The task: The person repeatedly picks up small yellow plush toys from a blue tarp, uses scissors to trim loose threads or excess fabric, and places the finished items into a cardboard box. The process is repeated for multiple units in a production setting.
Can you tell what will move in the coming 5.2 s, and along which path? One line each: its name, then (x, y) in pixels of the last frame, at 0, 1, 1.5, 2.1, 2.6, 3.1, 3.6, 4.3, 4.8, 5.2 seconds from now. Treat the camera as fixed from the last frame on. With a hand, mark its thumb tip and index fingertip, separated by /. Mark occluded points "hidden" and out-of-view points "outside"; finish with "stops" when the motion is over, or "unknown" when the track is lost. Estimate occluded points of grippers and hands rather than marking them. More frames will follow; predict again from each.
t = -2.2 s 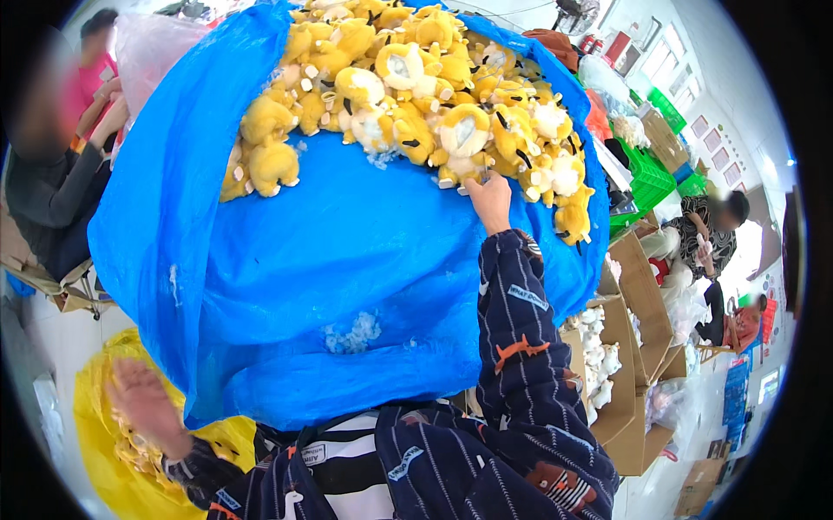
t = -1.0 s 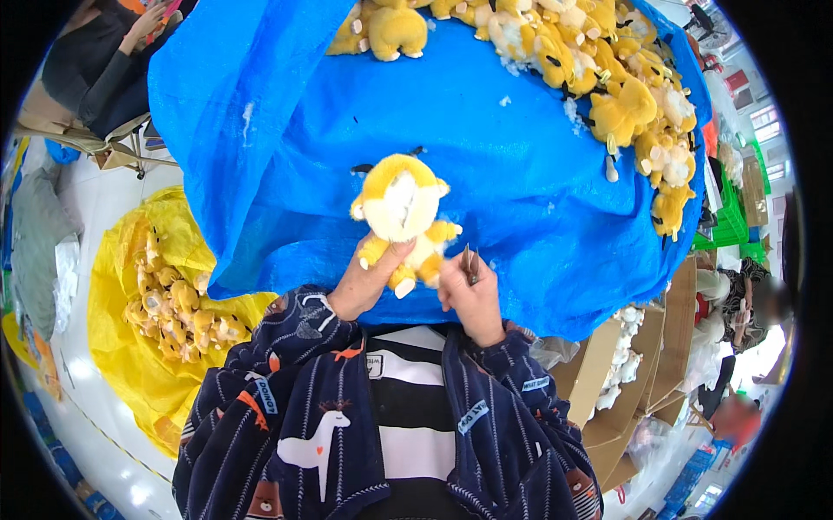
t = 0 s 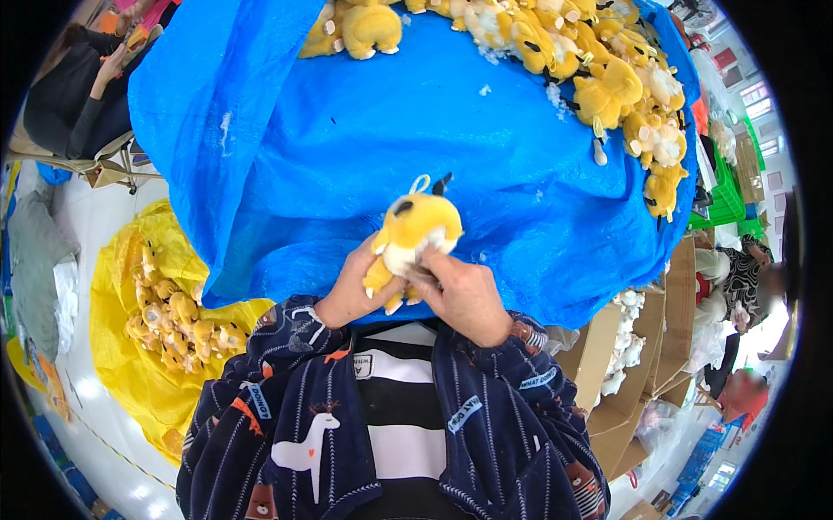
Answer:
yellow plush toy: (414, 244) (426, 280) (415, 268) (395, 280) (405, 278) (396, 246) (405, 230) (383, 228) (460, 275) (446, 282)
small thread scissors: (423, 270) (414, 307) (459, 268) (514, 216) (474, 240) (514, 209) (461, 234) (441, 275) (492, 291) (462, 284)
left hand: (409, 286)/(408, 242) (406, 301)/(416, 258) (391, 270)/(400, 231) (390, 308)/(400, 260) (396, 312)/(406, 275) (396, 272)/(405, 233) (394, 228)/(404, 212) (369, 262)/(377, 239) (340, 198)/(338, 171) (321, 171)/(312, 137)
right hand: (414, 283)/(420, 259) (398, 324)/(390, 298) (451, 268)/(460, 254) (478, 217)/(476, 215) (438, 244)/(446, 215) (485, 206)/(475, 201) (438, 234)/(430, 244) (428, 277)/(428, 258) (478, 296)/(478, 277) (452, 300)/(453, 282)

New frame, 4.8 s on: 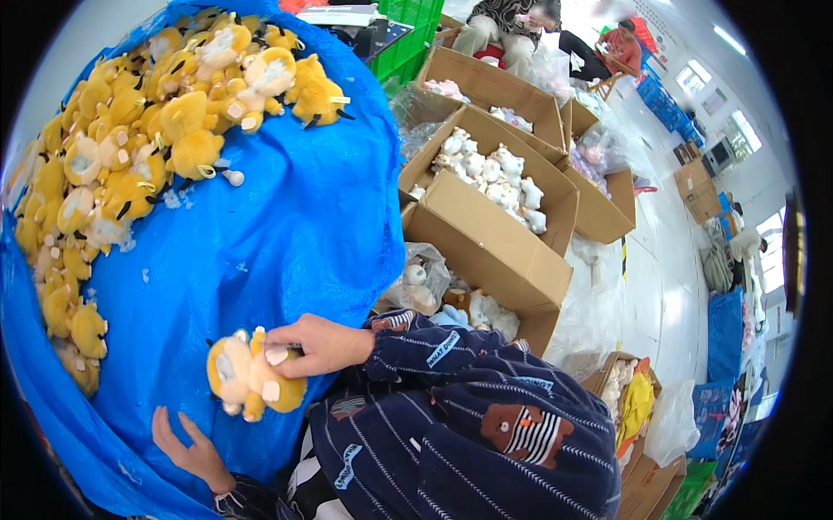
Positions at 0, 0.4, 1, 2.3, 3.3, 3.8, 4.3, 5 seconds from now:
yellow plush toy: (254, 374) (263, 383) (272, 392) hidden hidden hidden hidden hidden
small thread scissors: (286, 348) (274, 368) (271, 391) (303, 233) (247, 241) (271, 168) (287, 163) (280, 237)
blue tarp: (221, 266) (221, 266) (221, 266) (221, 274) (156, 350) (178, 305) (132, 370) (132, 370)
left hand: (182, 415)/(160, 406) (166, 409)/(138, 403) (152, 446)/(135, 450) (178, 466)/(190, 482) (234, 485)/(245, 502) (240, 491)/(251, 505) (130, 432)/(101, 434) (102, 374)/(74, 387)
right hand: (280, 368)/(269, 355) (280, 387)/(272, 373) (282, 402)/(275, 392) (276, 244)/(270, 244) (229, 254)/(226, 248) (274, 175)/(272, 159) (286, 174)/(282, 152) (267, 245)/(257, 234)

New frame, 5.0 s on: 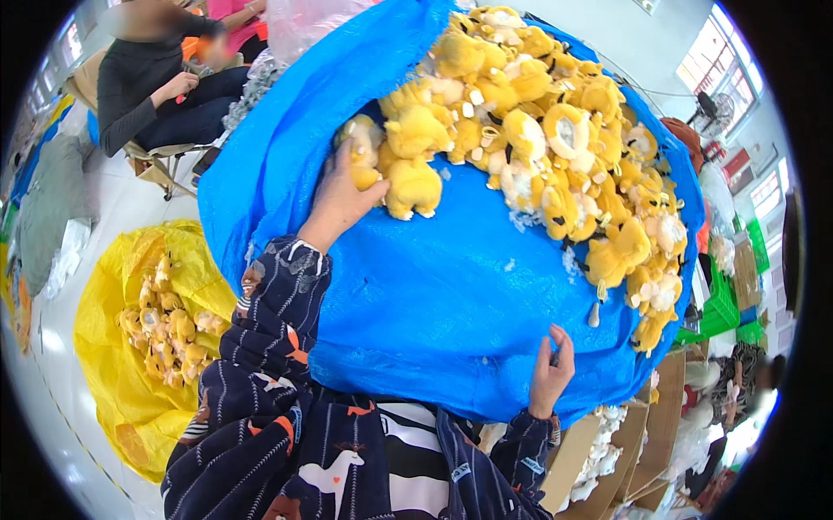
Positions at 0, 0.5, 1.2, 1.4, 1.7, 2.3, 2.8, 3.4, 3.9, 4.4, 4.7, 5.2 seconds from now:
yellow plush toy: (361, 151) (392, 274) (426, 346) (425, 364) (417, 386) (394, 361) (398, 277) (402, 326) (388, 355) (422, 345) (402, 342) (418, 329)
small thread scissors: (554, 351) (498, 346) (429, 373) (419, 384) (414, 395) (462, 345) (427, 410) (476, 340) (470, 332) (472, 350) (428, 366) (478, 348)
blue tarp: (442, 266) (442, 266) (442, 266) (442, 266) (442, 266) (442, 266) (440, 284) (438, 261) stops
left hand: (377, 182)/(345, 138) (365, 310)/(369, 267) (419, 369)/(421, 320) (420, 384)/(428, 340) (415, 402)/(426, 360) (392, 345)/(405, 326) (396, 260)/(400, 253) (400, 301)/(413, 293) (383, 332)/(394, 319) (419, 325)/(421, 309) (412, 332)/(415, 315) (416, 348)/(427, 326)
right hand: (545, 341)/(551, 330) (473, 342)/(474, 327) (433, 372)/(436, 347) (415, 396)/(420, 372) (400, 413)/(397, 396) (439, 349)/(437, 347) (412, 415)/(424, 409) (461, 341)/(461, 333) (459, 331)/(458, 325) (448, 349)/(457, 332) (411, 363)/(423, 343) (456, 341)/(456, 339)

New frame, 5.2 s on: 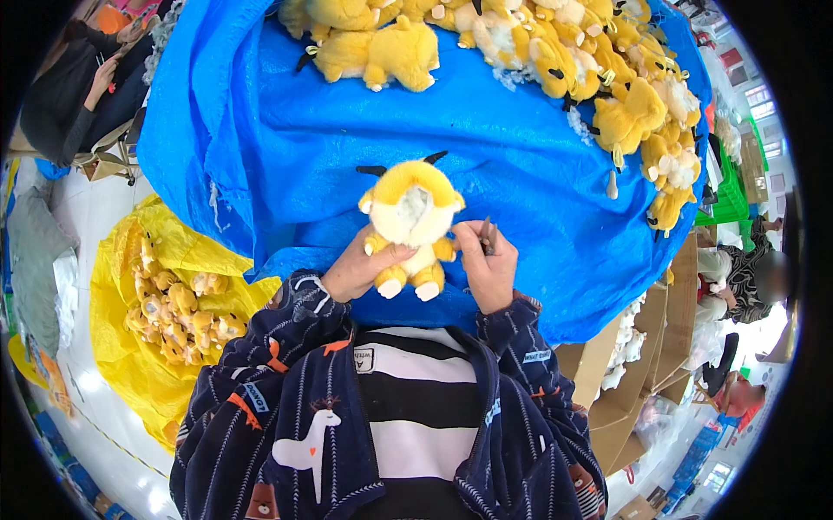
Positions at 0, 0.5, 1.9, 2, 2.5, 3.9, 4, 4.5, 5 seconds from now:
yellow plush toy: (411, 226) (413, 215) (410, 214) (401, 222) (48, 294) hidden hidden hidden hidden
yellow plush toy: (379, 55) (379, 55) (379, 55) (379, 55) (379, 55) (405, 195) (409, 195) (418, 219) (421, 229)
small thread scissors: (487, 237) (492, 234) (470, 259) (456, 264) hidden (527, 271) (510, 274) (495, 269) (498, 238)
left hand: (413, 250)/(422, 219) (414, 229)/(425, 215) (382, 209)/(399, 187) (379, 209)/(398, 192) (118, 289)/(112, 219) (396, 214)/(425, 202) (399, 215)/(427, 204) (408, 217)/(437, 218) (398, 211)/(439, 217)
right hand: (460, 232)/(458, 229) (464, 238)/(454, 227) (434, 262)/(456, 218) (418, 274)/(432, 227) (427, 115)/(441, 86) (485, 254)/(500, 234) (473, 257)/(488, 242) (463, 271)/(467, 270) (495, 250)/(507, 219)

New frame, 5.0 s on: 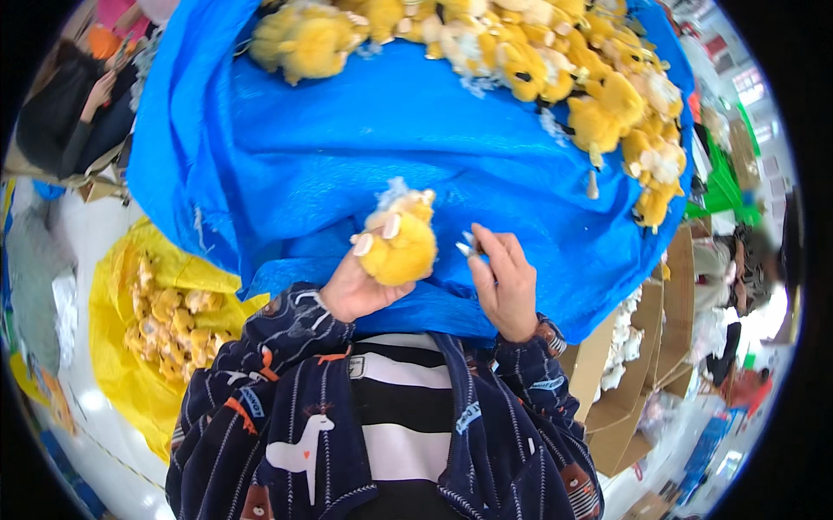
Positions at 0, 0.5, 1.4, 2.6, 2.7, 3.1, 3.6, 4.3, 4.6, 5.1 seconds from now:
yellow plush toy: (398, 240) (399, 244) (412, 245) (408, 284) (405, 286) (412, 292) (401, 282) (378, 265) (405, 267) (407, 267)
small thread scissors: (471, 246) (426, 259) (418, 276) (417, 317) (429, 315) (400, 323) (463, 241) (416, 290) (467, 254) (472, 242)
left hand: (373, 225)/(414, 228) (386, 231)/(419, 234) (408, 281)/(404, 246) (410, 314)/(406, 257) (407, 312)/(400, 253) (412, 324)/(411, 266) (393, 268)/(390, 241) (381, 245)/(380, 222) (394, 261)/(394, 230) (387, 277)/(407, 245)
right hand: (469, 258)/(478, 225) (430, 270)/(435, 241) (424, 272)/(421, 254) (406, 330)/(412, 300) (418, 326)/(422, 292) (392, 337)/(393, 306) (444, 250)/(435, 243) (397, 290)/(407, 280) (435, 266)/(436, 264) (456, 258)/(453, 254)

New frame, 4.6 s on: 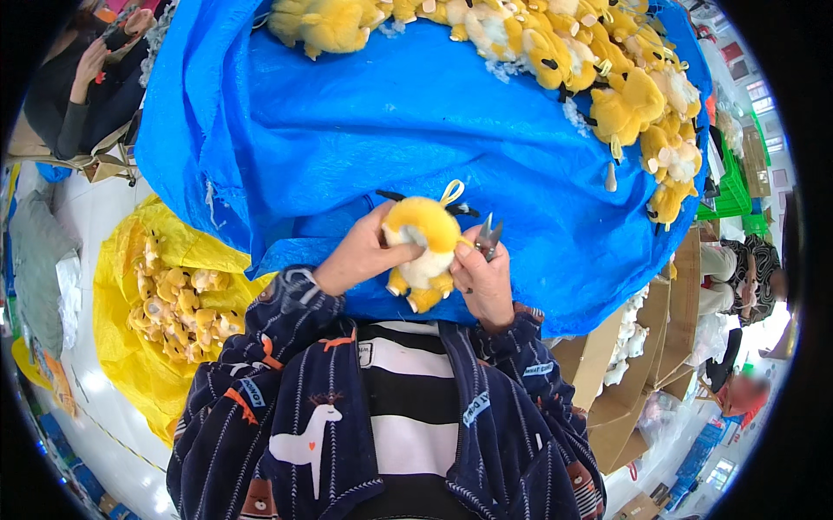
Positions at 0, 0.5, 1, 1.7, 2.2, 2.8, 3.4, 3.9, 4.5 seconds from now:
yellow plush toy: (423, 250) (426, 250) (414, 220) (426, 228) (422, 228) (420, 231) (420, 221) (420, 223) (412, 214)
small thread scissors: (488, 239) (494, 228) (467, 257) (456, 241) (443, 245) (439, 243) (468, 246) (439, 243) (467, 255)
left hand: (413, 243)/(414, 212) (407, 259)/(427, 227) (416, 242)/(414, 209) (418, 241)/(413, 216) (412, 237)/(417, 225) (414, 242)/(417, 222) (409, 235)/(408, 212) (411, 235)/(408, 214) (409, 235)/(402, 207)
right hand: (456, 250)/(456, 248) (478, 243)/(474, 239) (450, 252)/(456, 234) (434, 258)/(435, 247) (447, 260)/(452, 236) (442, 254)/(449, 236) (446, 244)/(447, 235) (445, 255)/(448, 230) (443, 270)/(444, 244)

